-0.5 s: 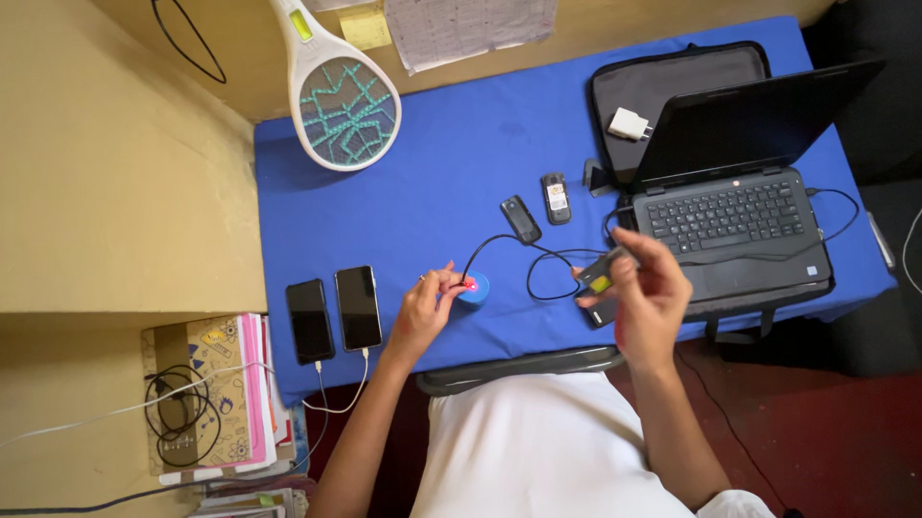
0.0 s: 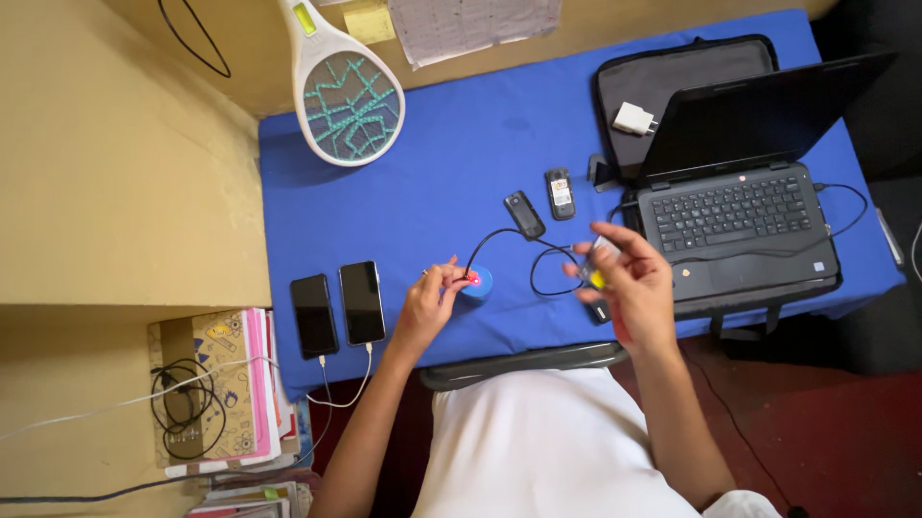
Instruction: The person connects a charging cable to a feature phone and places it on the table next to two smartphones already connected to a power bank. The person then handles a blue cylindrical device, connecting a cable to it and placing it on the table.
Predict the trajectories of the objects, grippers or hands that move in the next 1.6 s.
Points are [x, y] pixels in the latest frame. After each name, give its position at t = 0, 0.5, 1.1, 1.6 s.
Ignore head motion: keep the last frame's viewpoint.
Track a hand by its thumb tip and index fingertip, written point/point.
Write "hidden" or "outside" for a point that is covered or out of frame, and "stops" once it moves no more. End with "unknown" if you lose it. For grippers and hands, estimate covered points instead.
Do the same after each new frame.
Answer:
small black device with yellow-green label: [601, 268] [598, 274] [619, 239] [578, 201]
right hand: [599, 245]/[592, 223] [614, 234]/[594, 231] [627, 221]/[613, 212] [545, 199]/[581, 194]

